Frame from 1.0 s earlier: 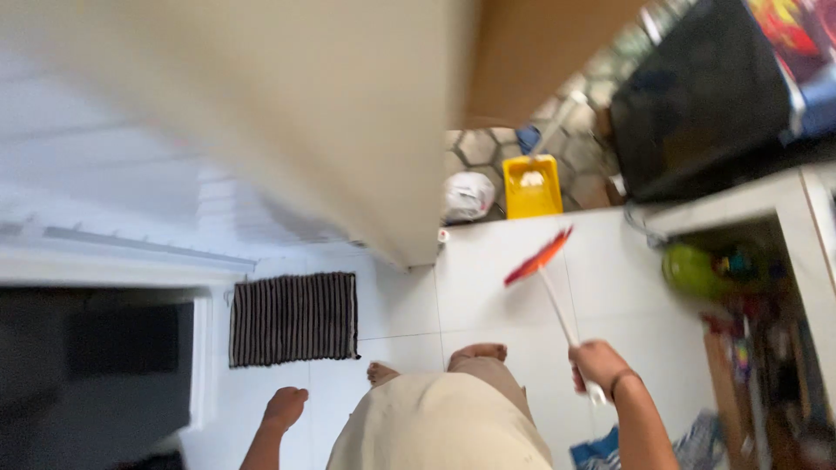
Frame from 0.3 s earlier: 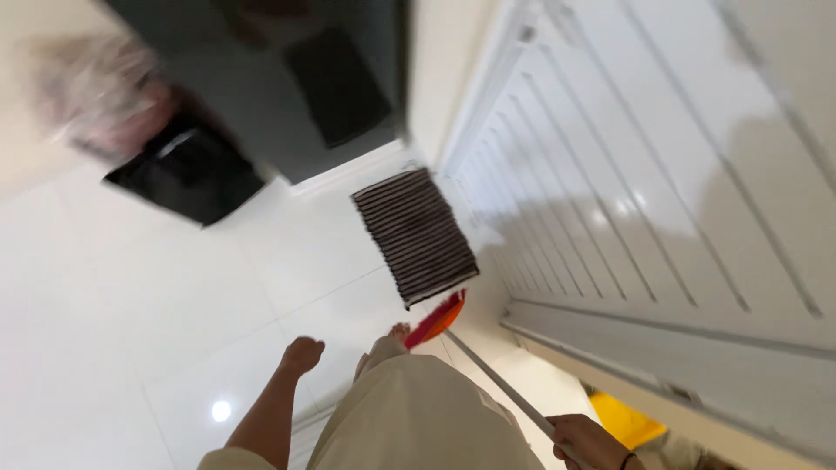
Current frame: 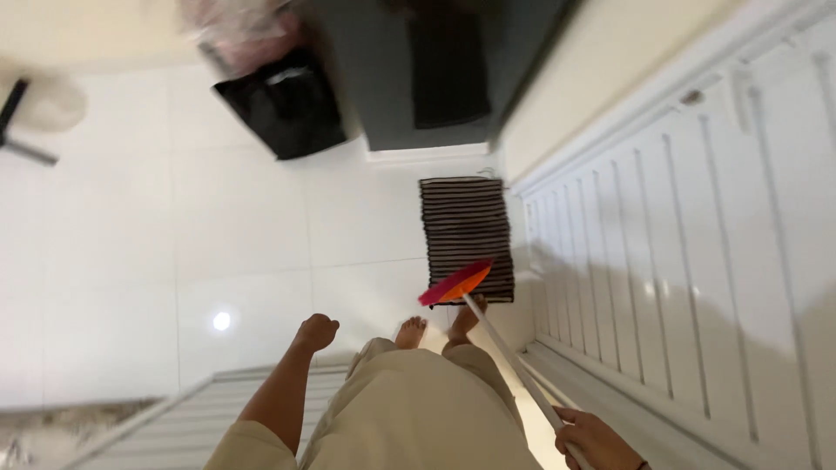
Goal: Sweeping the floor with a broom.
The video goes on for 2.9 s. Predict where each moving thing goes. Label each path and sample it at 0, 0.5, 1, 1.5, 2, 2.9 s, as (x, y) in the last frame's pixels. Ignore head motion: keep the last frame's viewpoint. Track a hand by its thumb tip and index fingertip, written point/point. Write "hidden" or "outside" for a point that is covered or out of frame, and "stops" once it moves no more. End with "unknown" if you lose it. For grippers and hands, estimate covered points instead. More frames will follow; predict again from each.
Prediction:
red and orange broom with white handle: (503, 349) (477, 276) (332, 242) (185, 203) (65, 134) outside
left hand: (336, 322)/(329, 331) (333, 359)/(330, 368) (287, 363)/(287, 372) (178, 371)/(189, 373) (170, 373)/(187, 375) (23, 342)/(46, 343)
right hand: (561, 439)/(548, 416) (533, 300)/(531, 289) (375, 239)/(375, 237) (216, 205)/(228, 198) (120, 117)/(122, 113) outside

